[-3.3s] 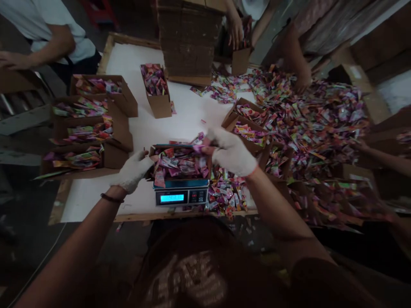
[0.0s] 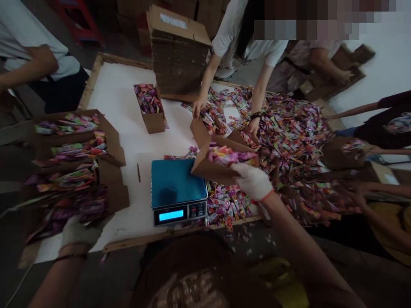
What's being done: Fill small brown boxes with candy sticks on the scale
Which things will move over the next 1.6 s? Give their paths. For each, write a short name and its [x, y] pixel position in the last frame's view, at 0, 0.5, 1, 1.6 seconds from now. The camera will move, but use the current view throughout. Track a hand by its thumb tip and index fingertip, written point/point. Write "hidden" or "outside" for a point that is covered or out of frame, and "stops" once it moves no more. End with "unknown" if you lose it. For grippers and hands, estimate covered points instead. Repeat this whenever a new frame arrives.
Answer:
small brown box of candy sticks: [225, 159] [186, 189] stops
right hand: [234, 175]/[226, 168] [209, 187]/[198, 172] [184, 184]/[174, 176] [248, 193]/[238, 190]

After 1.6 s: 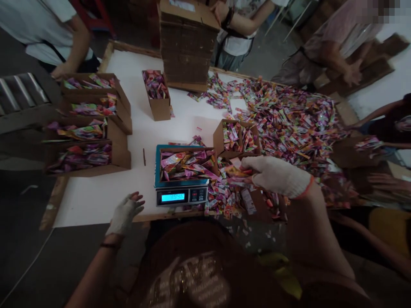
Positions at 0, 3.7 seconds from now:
right hand: [246, 175]/[237, 173] [200, 157]/[190, 163]

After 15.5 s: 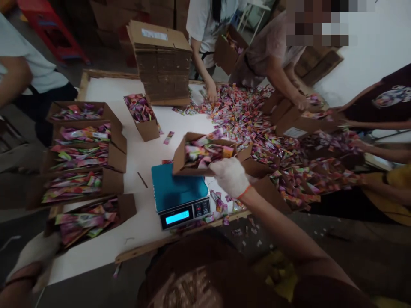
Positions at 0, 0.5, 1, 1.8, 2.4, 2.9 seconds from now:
small brown box of candy sticks: hidden [86, 219] [82, 194] stops
small brown box of candy sticks: [205, 155] [180, 182] stops
right hand: [212, 171]/[209, 172] [206, 181]/[201, 174] [193, 177]/[177, 167] [232, 178]/[219, 166] [222, 170]/[211, 173] [211, 182]/[202, 176]

